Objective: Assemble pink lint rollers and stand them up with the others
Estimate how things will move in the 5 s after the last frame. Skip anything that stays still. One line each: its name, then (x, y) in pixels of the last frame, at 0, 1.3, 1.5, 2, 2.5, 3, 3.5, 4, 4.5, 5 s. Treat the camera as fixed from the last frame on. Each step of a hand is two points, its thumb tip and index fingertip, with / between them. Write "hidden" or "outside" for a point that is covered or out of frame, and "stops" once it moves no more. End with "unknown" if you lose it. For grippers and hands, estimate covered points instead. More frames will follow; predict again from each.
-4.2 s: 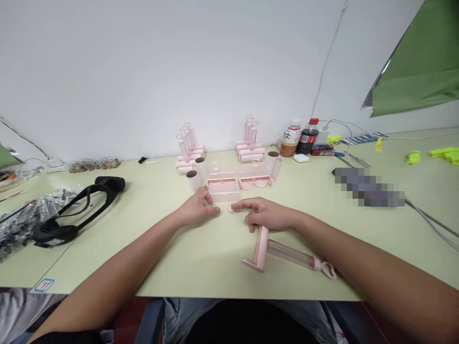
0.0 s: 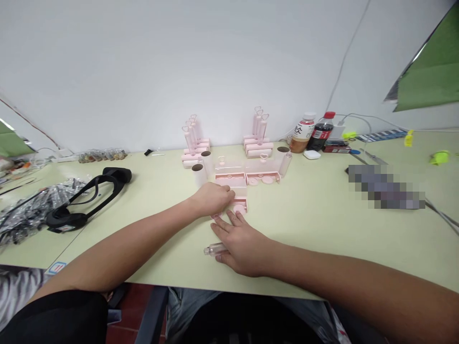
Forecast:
clear roller handle: (215, 249) (215, 236) (215, 231) (267, 200) (263, 198) (267, 192) (256, 196) (249, 201) (196, 186) (200, 188)
pink hanging-loop cap: hidden hidden hidden (237, 213) (234, 208) (207, 176) (226, 174) stops
left hand: (222, 206)/(223, 202) (216, 176)/(218, 178) (214, 182)/(213, 190) (247, 221)/(243, 224) (236, 214)/(230, 220) (214, 175)/(201, 189) (228, 178)/(219, 183) (261, 211)/(250, 208) (205, 187)/(197, 190) (209, 195)/(193, 184)
right hand: (217, 259)/(213, 226) (215, 247)/(212, 222) (213, 240)/(215, 228) (252, 194)/(247, 205) (254, 194)/(244, 203) (256, 188)/(253, 193) (242, 196)/(247, 200) (233, 221)/(237, 224) (237, 229)/(243, 228) (237, 227)/(239, 225)

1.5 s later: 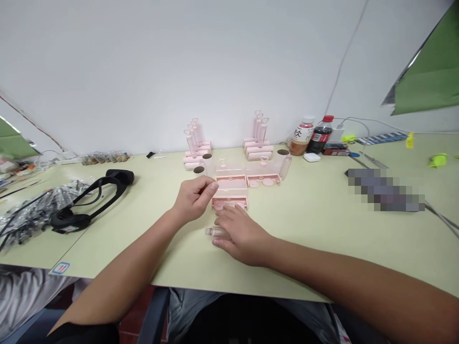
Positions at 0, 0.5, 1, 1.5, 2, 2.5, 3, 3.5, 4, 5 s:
clear roller handle: (216, 232) (265, 202) (262, 200) (267, 194) (256, 198) (249, 203) (197, 188) (201, 190) stops
pink hanging-loop cap: hidden (237, 214) (234, 209) (208, 178) (227, 176) stops
left hand: (215, 184)/(214, 192) (247, 222)/(244, 225) (237, 216)/(231, 221) (215, 177)/(202, 190) (229, 180)/(220, 185) (261, 213)/(250, 210) (206, 189)/(199, 191) (210, 197)/(194, 185) (210, 201)/(203, 197) (194, 151)/(188, 151)
right hand: (214, 241)/(215, 230) (252, 196)/(247, 206) (254, 195)/(244, 204) (256, 190)/(253, 195) (242, 198)/(248, 202) (233, 222)/(238, 225) (238, 231)/(243, 230) (237, 229)/(240, 227) (236, 229)/(241, 229) (231, 237)/(235, 235)

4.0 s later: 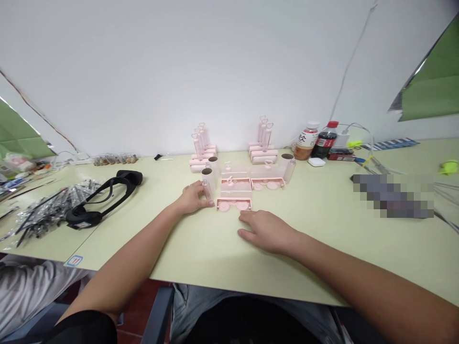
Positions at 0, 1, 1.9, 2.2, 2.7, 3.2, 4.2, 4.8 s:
pink roller bracket: (264, 157) (264, 157) (262, 157) (261, 147) (275, 161) (252, 196) (229, 180) (248, 198)
clear roller handle with pink loop: (267, 138) (267, 138) (265, 142) (258, 132) (245, 150) (240, 195) (222, 205) hidden
translucent roller cover: (264, 161) (264, 161) (263, 161) (261, 152) (295, 165) (271, 196) (265, 191) (279, 188)
white adhesive roll: hidden hidden hidden (260, 151) (286, 165) (266, 196) (229, 168) (265, 200)
left hand: (214, 203)/(208, 199) (201, 154)/(195, 153) (267, 135)/(266, 135) (257, 123)/(254, 127) (219, 132)/(214, 143) (254, 208)/(244, 208) (230, 180)/(229, 194) (253, 208)/(244, 186)
right hand: (240, 231)/(245, 231) (235, 238)/(239, 237) (233, 243)/(231, 236) (233, 240)/(228, 231) (277, 169)/(272, 158) (270, 204)/(263, 186) (273, 195)/(267, 184) (262, 217)/(257, 201)

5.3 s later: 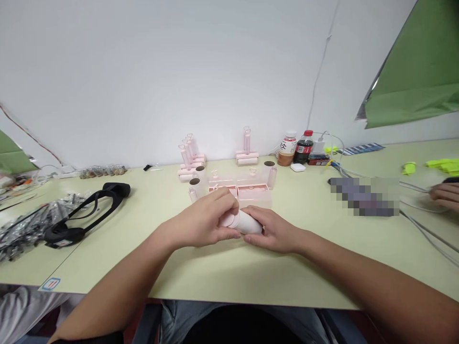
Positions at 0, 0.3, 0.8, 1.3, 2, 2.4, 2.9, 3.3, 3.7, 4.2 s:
pink roller bracket: (228, 220) (236, 223) (266, 226) (242, 243) stops
white adhesive roll: (245, 223) (250, 223) (270, 189) (269, 190) (257, 204) (253, 207) (262, 193) (261, 200) (248, 211) (235, 198)
pink round end cap: hidden hidden (271, 175) (267, 179) (243, 203) (233, 204) (241, 203) (246, 208) hidden hidden
left hand: (241, 235)/(232, 220) (250, 238)/(240, 225) (261, 238)/(258, 243) (272, 268)/(275, 270) (253, 216)/(249, 198) (247, 213)/(233, 200) (244, 207)/(245, 202) (250, 213)/(252, 214) (245, 202)/(235, 189) (232, 191)/(225, 193)
right hand: (243, 240)/(235, 221) (241, 238)/(240, 222) (258, 201)/(262, 202) (258, 202)/(265, 198) (252, 216)/(248, 200) (250, 219)/(247, 205) (262, 198)/(251, 202) (262, 198)/(251, 208) (249, 212)/(244, 222) (252, 204)/(247, 215)

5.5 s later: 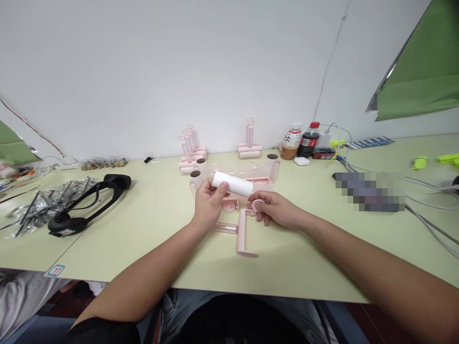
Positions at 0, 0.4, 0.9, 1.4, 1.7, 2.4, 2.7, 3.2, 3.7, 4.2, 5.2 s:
pink roller bracket: (242, 233) (242, 233) (242, 233) (242, 233) (242, 233) (242, 233) (247, 233) (262, 217) (253, 228) (257, 199) (258, 195)
clear roller handle with pink loop: (227, 228) (227, 228) (227, 228) (227, 228) (227, 228) (227, 228) (234, 231) (241, 217) (238, 226) (228, 204) (235, 205)
white adhesive roll: (233, 184) (234, 185) (254, 204) (285, 183) stops
pink round end cap: (258, 204) (263, 206) (264, 209) (266, 213) (265, 212) (264, 208) (264, 208) (264, 208) (264, 208) (264, 208) hidden
left hand: (227, 182)/(222, 185) (228, 182)/(223, 186) (254, 211)/(246, 202) (262, 225)/(259, 218) (259, 217)/(260, 215) (231, 216)/(231, 218) (232, 233)/(231, 229) (243, 222)/(248, 216) (242, 230)/(249, 233) (237, 211)/(238, 199) (242, 209)/(236, 214)
right hand: (252, 206)/(250, 203) (262, 207)/(255, 203) (253, 217)/(245, 195) (279, 184)/(285, 179) (277, 186)/(283, 180) (288, 168)/(293, 164) (270, 185)/(275, 192) (255, 217)/(255, 234) (251, 228)/(256, 239) (260, 205)/(269, 212) (259, 226)/(253, 214)

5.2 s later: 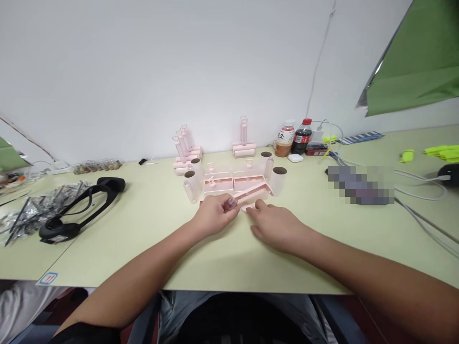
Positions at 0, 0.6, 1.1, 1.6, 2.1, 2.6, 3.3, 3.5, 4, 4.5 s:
pink roller bracket: (252, 193) (258, 195) (259, 201) stops
clear roller handle with pink loop: (229, 204) (238, 201) (243, 208) stops
right hand: (254, 224)/(249, 212) (251, 230)/(249, 218) (249, 236)/(248, 220) (249, 238)/(255, 225) (250, 236)/(257, 230) (250, 233)/(247, 214) (244, 233)/(252, 217) (243, 232)/(252, 215) (249, 218)/(251, 221) (248, 211)/(249, 215)

